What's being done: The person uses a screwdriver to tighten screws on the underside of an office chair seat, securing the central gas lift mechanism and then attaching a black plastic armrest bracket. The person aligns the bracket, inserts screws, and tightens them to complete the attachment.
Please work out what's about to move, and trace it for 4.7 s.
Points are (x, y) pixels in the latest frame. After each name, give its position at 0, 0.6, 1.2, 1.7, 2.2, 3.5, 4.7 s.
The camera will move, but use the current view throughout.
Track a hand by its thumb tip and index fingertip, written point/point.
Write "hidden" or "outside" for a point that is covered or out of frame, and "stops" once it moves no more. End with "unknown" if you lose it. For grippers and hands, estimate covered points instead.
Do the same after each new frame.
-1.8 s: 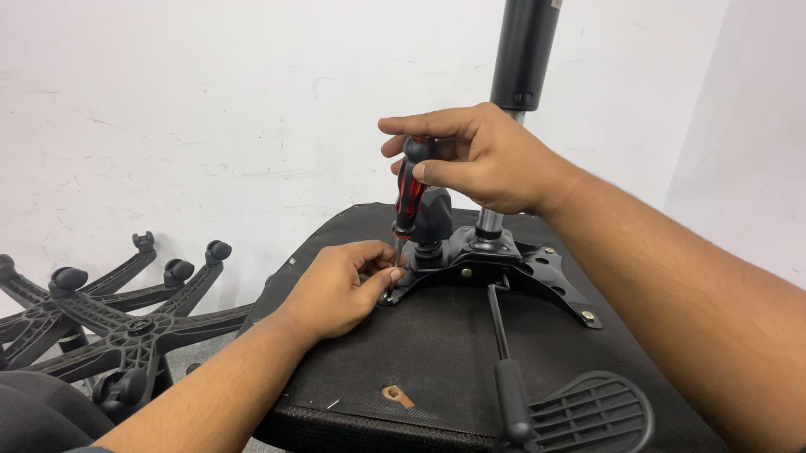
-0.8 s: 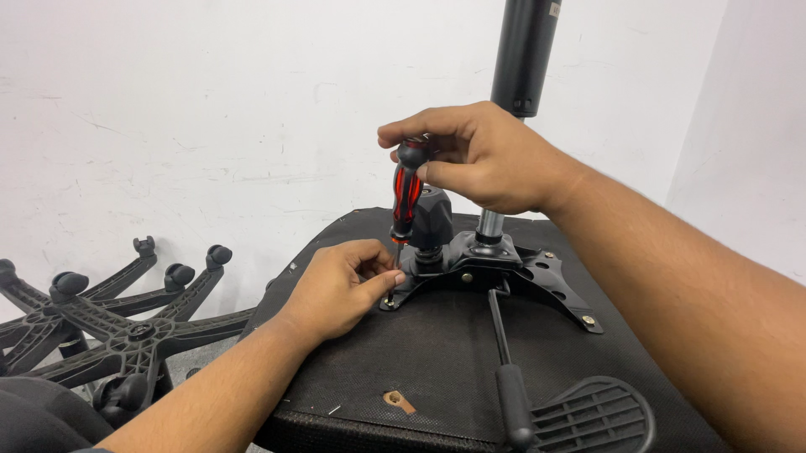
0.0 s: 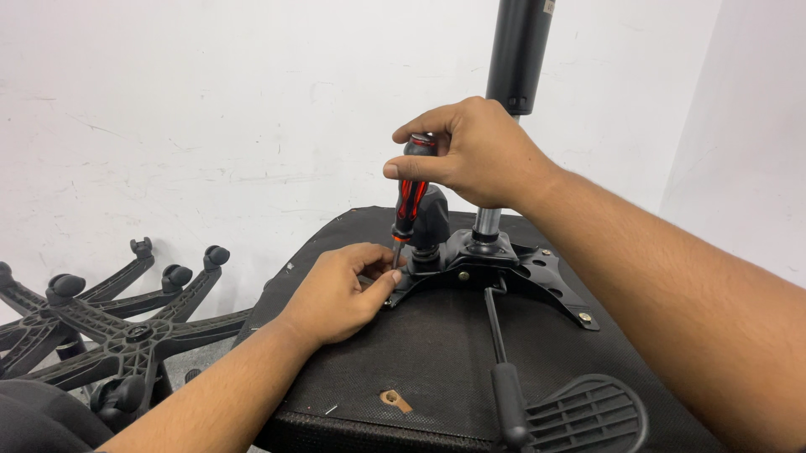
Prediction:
left hand: (395, 278)/(397, 269) (398, 276)/(396, 275) (399, 274)/(404, 266) (396, 275)/(396, 269) (395, 277)/(393, 276) (399, 272)/(386, 273) (397, 216)/(404, 211)
right hand: (388, 173)/(412, 142) (413, 167)/(390, 140) (390, 171)/(398, 144) (412, 165)/(387, 136) (410, 171)/(397, 137) (410, 171)/(383, 131) (402, 163)/(377, 126)

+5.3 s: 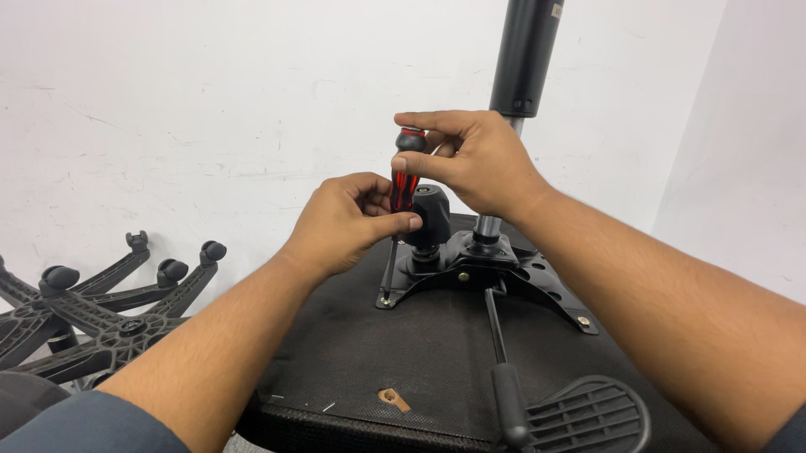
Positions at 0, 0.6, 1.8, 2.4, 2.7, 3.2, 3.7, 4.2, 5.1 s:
left hand: (417, 224)/(405, 211) (412, 227)/(416, 209) (417, 229)/(397, 217) (402, 230)/(399, 216) (400, 224)/(401, 213) (419, 227)/(399, 221) (385, 252)/(393, 227) (397, 263)/(389, 265) (398, 263)/(387, 266)
right hand: (401, 166)/(404, 130) (400, 180)/(389, 128) (405, 172)/(409, 127) (400, 170)/(377, 132) (395, 170)/(384, 133) (387, 168)/(380, 131) (405, 174)/(389, 117) (401, 135)/(380, 128) (384, 151)/(372, 138)

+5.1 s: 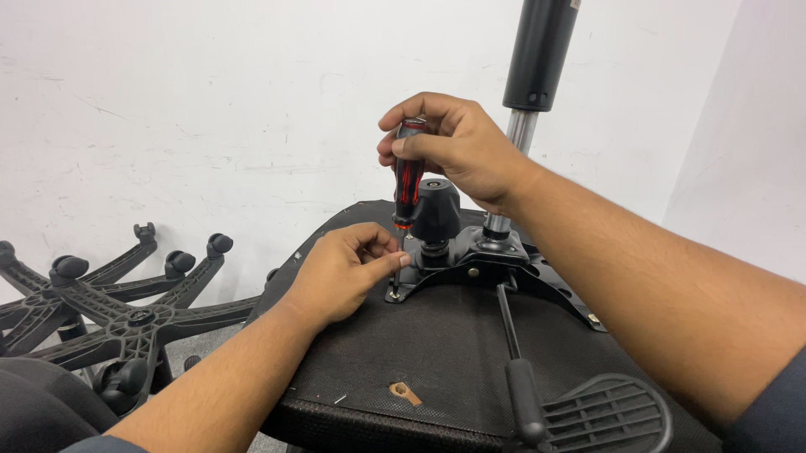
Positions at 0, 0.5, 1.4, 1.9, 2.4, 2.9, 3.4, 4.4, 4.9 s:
red and black screwdriver: (405, 201) (411, 205) (404, 209) (411, 202) (476, 150) (587, 157) (620, 212) (616, 234) (604, 232)
left hand: (407, 259)/(395, 262) (411, 266)/(398, 270) (401, 275)/(394, 276) (393, 282)/(407, 265) (390, 296)/(396, 285) (415, 277)/(411, 274) (578, 292)/(571, 269) (583, 320)/(570, 317) (599, 299)/(581, 295)
right hand: (397, 145)/(384, 131) (407, 117)/(404, 139) (396, 108)/(382, 139) (407, 107)/(395, 124) (490, 53)/(494, 68) (642, 45)/(628, 76) (632, 101)/(630, 131) (631, 123)/(634, 153) (637, 156)/(589, 149)

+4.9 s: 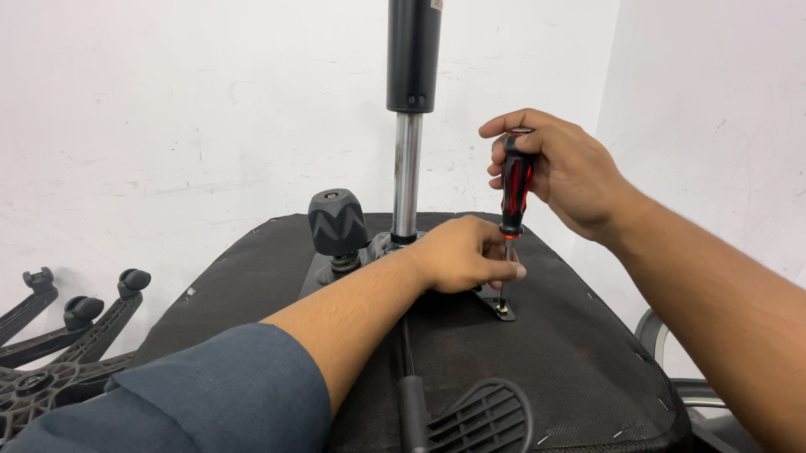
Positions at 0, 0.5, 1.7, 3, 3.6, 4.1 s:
left hand: (520, 275)/(506, 273) (513, 268)/(513, 258) (539, 229)/(536, 222) (523, 229)/(518, 215) (533, 244)/(508, 224) (528, 237)/(526, 217)
right hand: (525, 137)/(485, 136) (521, 156)/(498, 119) (538, 148)/(519, 130) (525, 158)/(509, 134) (516, 174)/(502, 132) (511, 181)/(517, 137)

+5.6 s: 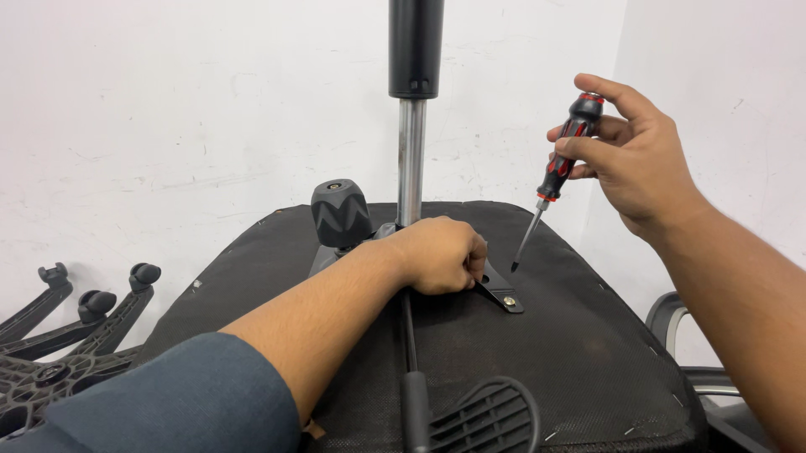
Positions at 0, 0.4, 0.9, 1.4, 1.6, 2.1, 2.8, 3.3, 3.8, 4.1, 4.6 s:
red and black screwdriver: (557, 174) (553, 174) (549, 197) (473, 214) (459, 211) (451, 190) (438, 191) (426, 193) (483, 177) (500, 184) (497, 204)
black office chair seat with gas lift mechanism: (407, 302) (407, 302) (407, 302) (403, 297) (399, 298) (401, 292) (397, 294) (387, 288) (399, 293) (406, 294) (406, 294)
left hand: (463, 282)/(468, 283) (456, 286)/(467, 286) (414, 237)/(410, 227) (431, 294)/(386, 293) (427, 293)/(400, 297) (387, 284)/(371, 279) (306, 264)/(298, 271) (287, 260)/(277, 259) (404, 273)/(379, 224) (400, 267)/(377, 223) (487, 286)/(491, 274)
right hand: (563, 146)/(577, 82) (561, 145)/(576, 84) (528, 141)/(524, 160) (406, 188)/(426, 195) (397, 187)/(416, 181) (401, 175)/(418, 155) (383, 179)/(401, 159) (357, 175)/(380, 164) (489, 71)/(463, 132) (519, 70)/(486, 132) (514, 95)/(481, 155)

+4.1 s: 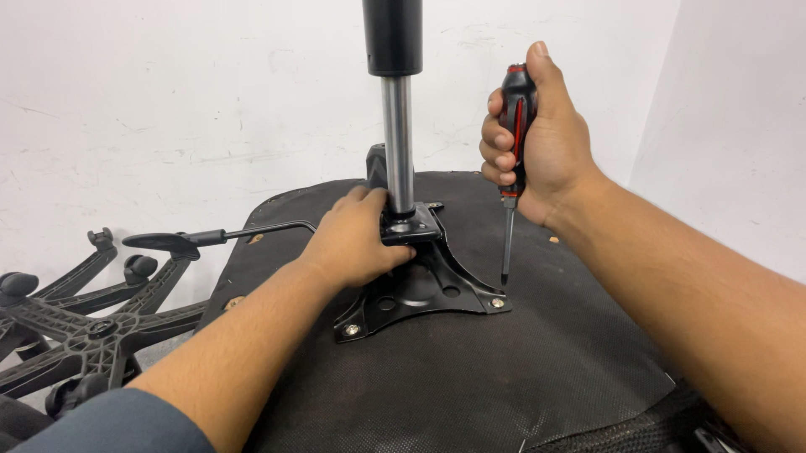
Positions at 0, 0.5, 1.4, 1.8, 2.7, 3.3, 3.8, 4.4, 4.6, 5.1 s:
red and black screwdriver: (513, 169) (508, 189) (515, 212) (506, 214) (513, 216) (507, 210) (518, 206) (520, 205) (516, 203) (511, 201)
left hand: (406, 253)/(386, 207) (494, 275)/(500, 263) (505, 296)/(493, 295) (500, 294)/(499, 295) (501, 296)/(500, 294) (518, 253)/(496, 248) (539, 211)/(536, 221) (537, 216)/(542, 234) (535, 245)/(510, 241) (536, 233)/(502, 235)
right hand: (538, 44)/(500, 112) (531, 71)/(493, 137) (534, 101)/(527, 137) (512, 106)/(489, 136) (516, 112)/(515, 135) (512, 106)/(497, 124) (513, 108)/(484, 139) (518, 114)/(501, 112) (512, 104)/(505, 112) (515, 106)/(493, 111)

